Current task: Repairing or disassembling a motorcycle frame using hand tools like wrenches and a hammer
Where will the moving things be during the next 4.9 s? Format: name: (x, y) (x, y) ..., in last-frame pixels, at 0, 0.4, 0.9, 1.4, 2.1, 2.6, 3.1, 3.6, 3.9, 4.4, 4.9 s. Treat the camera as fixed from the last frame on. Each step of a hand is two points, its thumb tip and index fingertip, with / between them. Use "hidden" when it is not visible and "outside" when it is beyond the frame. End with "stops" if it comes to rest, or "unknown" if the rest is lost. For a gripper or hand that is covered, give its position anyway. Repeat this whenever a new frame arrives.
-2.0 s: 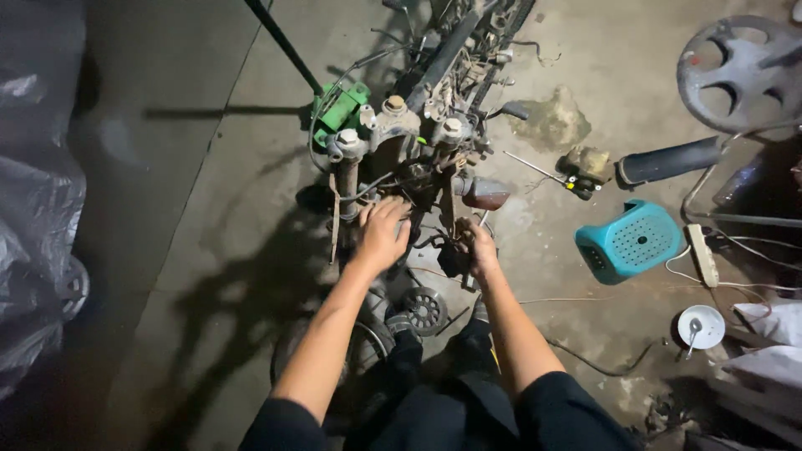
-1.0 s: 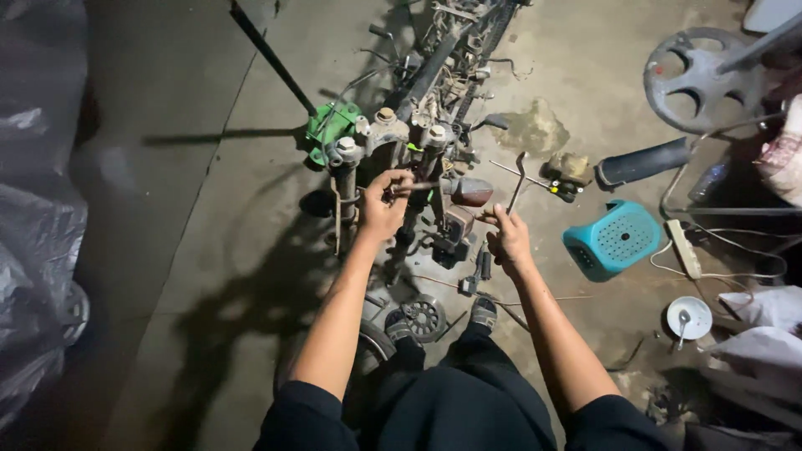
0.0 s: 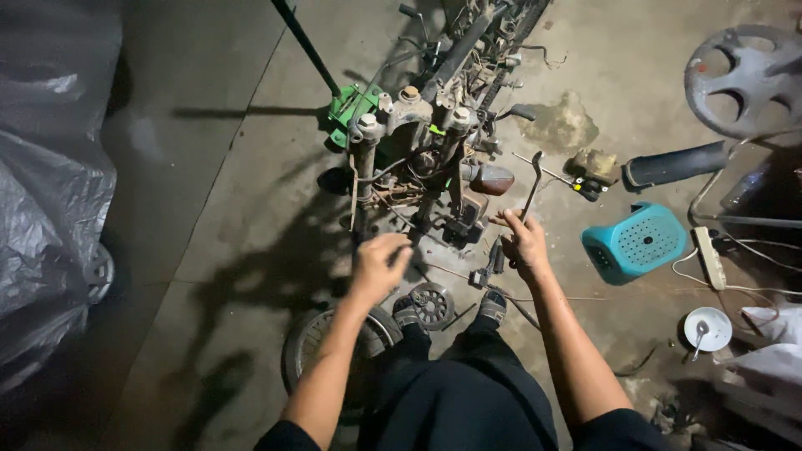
offset ring wrench: (530, 194) (528, 187) (556, 196) (556, 212) (518, 202) (511, 189) (519, 144) (500, 171) (474, 198) (480, 149) (464, 162)
motorcycle front fork assembly: (407, 160) (407, 160) (407, 160) (407, 160) (407, 160) (407, 160) (410, 159) (400, 160) (384, 157) (378, 166) (380, 163)
short cable with metal end fitting: (420, 257) (425, 231) (425, 231) hidden hidden hidden hidden hidden hidden hidden hidden
long gray control cable: (370, 81) (370, 81) (379, 72) outside (345, 101) (376, 55) hidden hidden hidden hidden hidden
left hand: (406, 251)/(408, 244) (329, 150)/(319, 143) (355, 146)/(355, 153) outside (295, 144)/(291, 139) (363, 109)/(363, 93) (391, 148)/(373, 102) (369, 138)/(361, 94) (413, 179)/(390, 154) (393, 191)/(379, 181) (396, 188)/(382, 179)
right hand: (504, 211)/(500, 213) (501, 209)/(500, 212) (524, 219)/(522, 222) (526, 228)/(513, 231) (490, 217)/(489, 221) (482, 202)/(482, 207) (492, 157)/(497, 163) (475, 196)/(484, 196) (452, 230)/(452, 225) (478, 168)/(482, 180) (468, 180)/(475, 196)

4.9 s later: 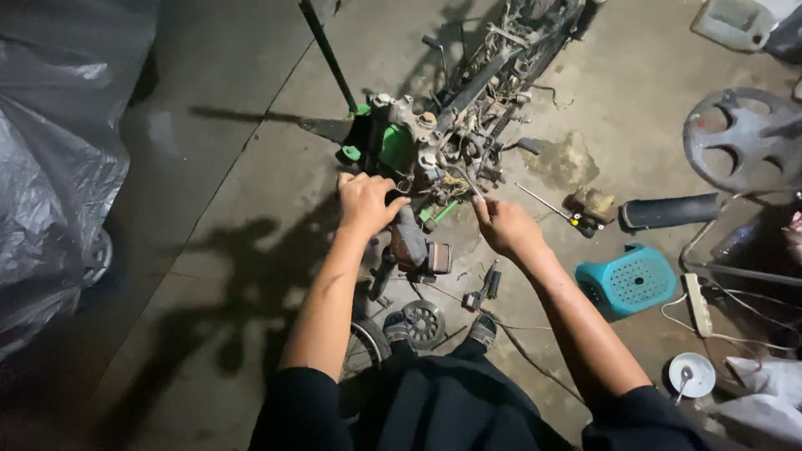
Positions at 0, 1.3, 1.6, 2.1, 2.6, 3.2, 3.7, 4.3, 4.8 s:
offset ring wrench: (471, 184) (446, 183) (439, 189) (441, 174) (476, 200) (496, 198) (483, 105) (480, 130) (494, 201)
motorcycle front fork assembly: (391, 178) (409, 171) (402, 167) (404, 159) (404, 169) (407, 174) stops
left hand: (405, 203)/(393, 192) (401, 203)/(396, 191) (395, 206)/(391, 190) (389, 196)/(387, 181) (410, 209)/(399, 196) (426, 214)/(414, 203) (430, 203)/(428, 208) (429, 202)/(427, 212) (430, 214)/(417, 198)
right hand: (474, 201)/(479, 217) (427, 219)/(436, 168) (410, 208)/(430, 167) (418, 206)/(435, 173) (479, 210)/(474, 201) (501, 217)/(498, 202) (497, 127)/(495, 120) (482, 151)/(486, 151) (491, 212)/(486, 220)

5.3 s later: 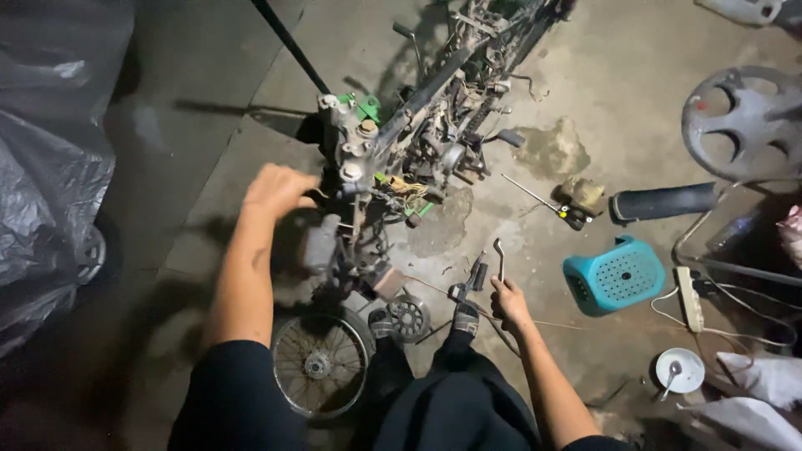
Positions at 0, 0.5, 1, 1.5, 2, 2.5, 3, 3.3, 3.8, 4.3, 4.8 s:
offset ring wrench: (501, 266) (479, 257) (430, 204) (406, 200) stops
left hand: (313, 202)/(311, 185) (303, 202)/(308, 175) (302, 203)/(309, 173) (298, 206)/(307, 174) (300, 206)/(307, 175) (297, 208)/(306, 175) (297, 207)/(304, 174) (296, 207)/(306, 174) (299, 206)/(308, 176) stops
right hand: (490, 275)/(491, 281) (478, 280)/(472, 270) (427, 222)/(428, 210) (388, 222)/(404, 211) (390, 218)/(397, 210) (403, 214)/(401, 210) (405, 214)/(403, 210) (404, 214)/(401, 207) stops

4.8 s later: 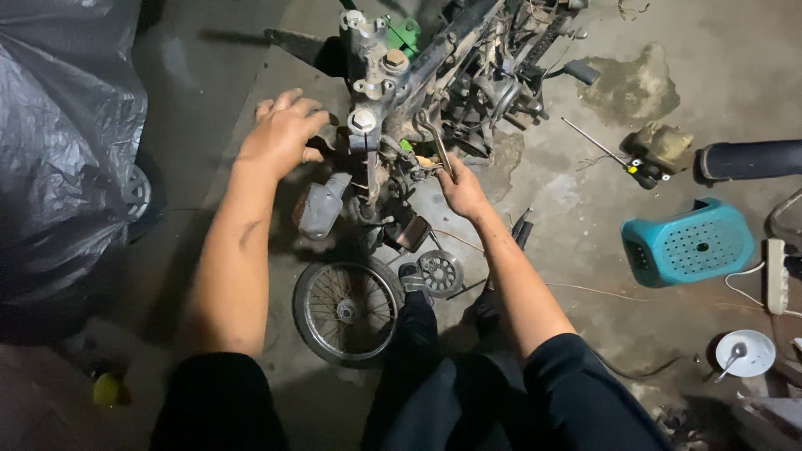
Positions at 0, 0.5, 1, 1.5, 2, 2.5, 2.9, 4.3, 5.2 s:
offset ring wrench: (440, 148) (442, 150) (465, 201) (546, 270) (512, 298) (521, 293) (550, 271) outside outside
motorcycle front fork assembly: (360, 125) (360, 122) (353, 105) (361, 98) (363, 119) (403, 127) (387, 131) hidden hidden
left hand: (318, 158)/(327, 121) (317, 156)/(327, 120) (315, 144)/(324, 105) (330, 143)/(327, 104) (395, 144)/(394, 134) (451, 154)/(449, 137) (430, 161)/(431, 146) (686, 198)/(715, 164) outside
right hand: (435, 170)/(432, 160) (436, 170)/(435, 157) (461, 218)/(456, 212) (523, 286)/(529, 269) (499, 306)/(506, 291) (506, 302)/(512, 287) (535, 283)/(539, 266) outside outside

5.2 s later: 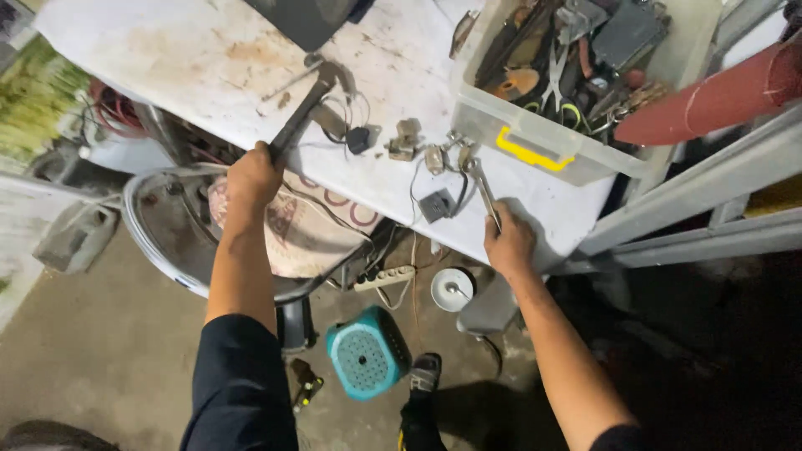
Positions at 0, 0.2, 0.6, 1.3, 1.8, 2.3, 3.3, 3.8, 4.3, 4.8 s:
claw hammer: (298, 118) (314, 142) (438, 258) outside outside hidden hidden hidden hidden outside
left hand: (284, 160)/(265, 157) (304, 189)/(287, 192) (417, 238)/(414, 249) outside outside outside outside outside outside outside
right hand: (489, 216)/(492, 206) (487, 213)/(489, 204) (503, 197)/(507, 190) outside outside unknown

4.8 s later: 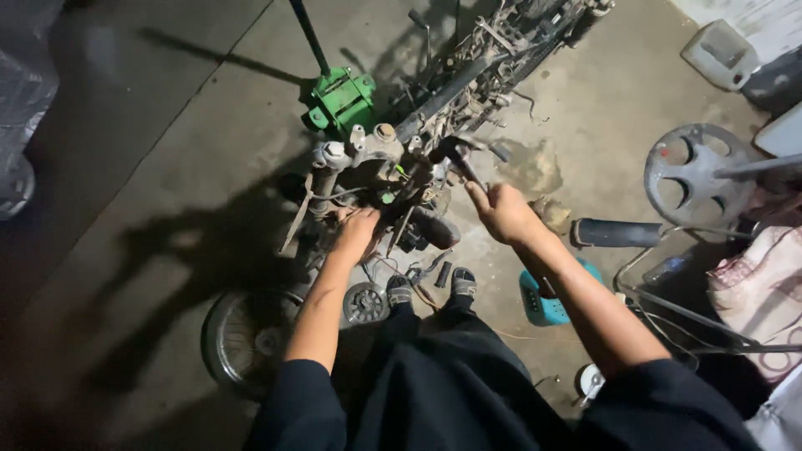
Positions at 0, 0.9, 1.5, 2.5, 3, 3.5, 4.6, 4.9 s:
claw hammer: (482, 194) (474, 244) (481, 244) (488, 244) (483, 240) (503, 251) (538, 249) (540, 244)
motorcycle front fork assembly: (370, 190) (362, 188) (357, 193) (361, 185) (367, 183) (363, 189) (389, 187) (390, 188)
left hand: (377, 222)/(380, 216) (379, 233)/(380, 209) (370, 221)/(377, 213) (369, 215)/(382, 211) (370, 213)/(384, 210) (367, 216)/(381, 212) (389, 206)/(384, 196) (375, 147)/(345, 124)
right hand: (481, 177)/(493, 201) (473, 206)/(466, 216) (471, 199)/(470, 215) (473, 203)/(473, 217) (472, 204)/(469, 218) (487, 212)/(484, 225) (516, 205)/(509, 219) (522, 202)/(514, 216)

